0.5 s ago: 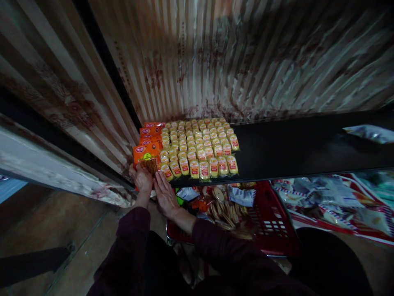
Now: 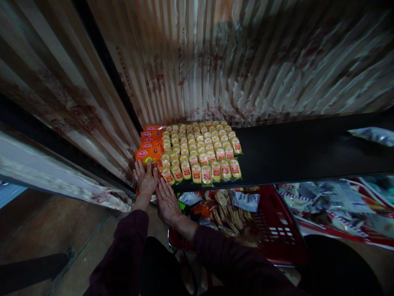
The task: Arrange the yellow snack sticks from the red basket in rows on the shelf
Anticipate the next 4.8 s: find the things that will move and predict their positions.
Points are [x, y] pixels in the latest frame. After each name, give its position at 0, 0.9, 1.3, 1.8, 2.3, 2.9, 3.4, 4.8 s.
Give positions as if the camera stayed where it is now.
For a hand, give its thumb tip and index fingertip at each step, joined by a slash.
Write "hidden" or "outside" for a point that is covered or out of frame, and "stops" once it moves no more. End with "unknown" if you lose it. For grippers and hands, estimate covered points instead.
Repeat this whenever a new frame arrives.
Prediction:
left hand: [154, 169]/[149, 161] [157, 169]/[150, 160] [156, 169]/[149, 160] [160, 177]/[154, 167] [171, 184]/[166, 173] [170, 182]/[167, 171] [170, 180]/[165, 169] [176, 176]/[166, 165]
right hand: [160, 201]/[155, 184] [161, 200]/[156, 185] [164, 200]/[158, 184] [165, 200]/[161, 182] [178, 200]/[175, 183] [178, 199]/[175, 181] [177, 198]/[176, 181] [192, 178]/[198, 164]

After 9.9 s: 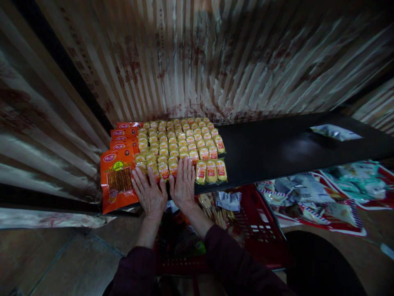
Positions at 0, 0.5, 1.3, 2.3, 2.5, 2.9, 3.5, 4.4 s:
left hand: [162, 180]/[149, 167] [165, 180]/[151, 167] [170, 187]/[167, 172] [206, 197]/[212, 181] [205, 197]/[210, 179] [206, 195]/[210, 177] [209, 189]/[209, 172] [209, 188]/[207, 171]
right hand: [172, 176]/[181, 160] [170, 177]/[180, 160] [180, 180]/[181, 163] [216, 174]/[223, 161] [213, 174]/[221, 160] [212, 172]/[219, 156] [210, 170]/[216, 154] [209, 169]/[213, 153]

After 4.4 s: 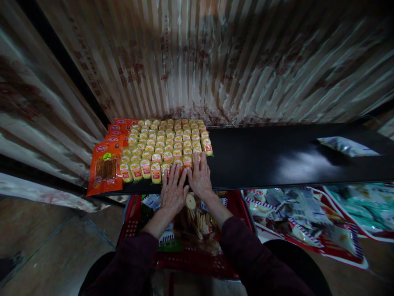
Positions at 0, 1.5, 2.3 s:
left hand: [186, 187]/[187, 169] [186, 189]/[188, 173] [188, 204]/[198, 191]
right hand: [190, 168]/[196, 154] [199, 169]/[205, 156] [218, 186]/[219, 170]

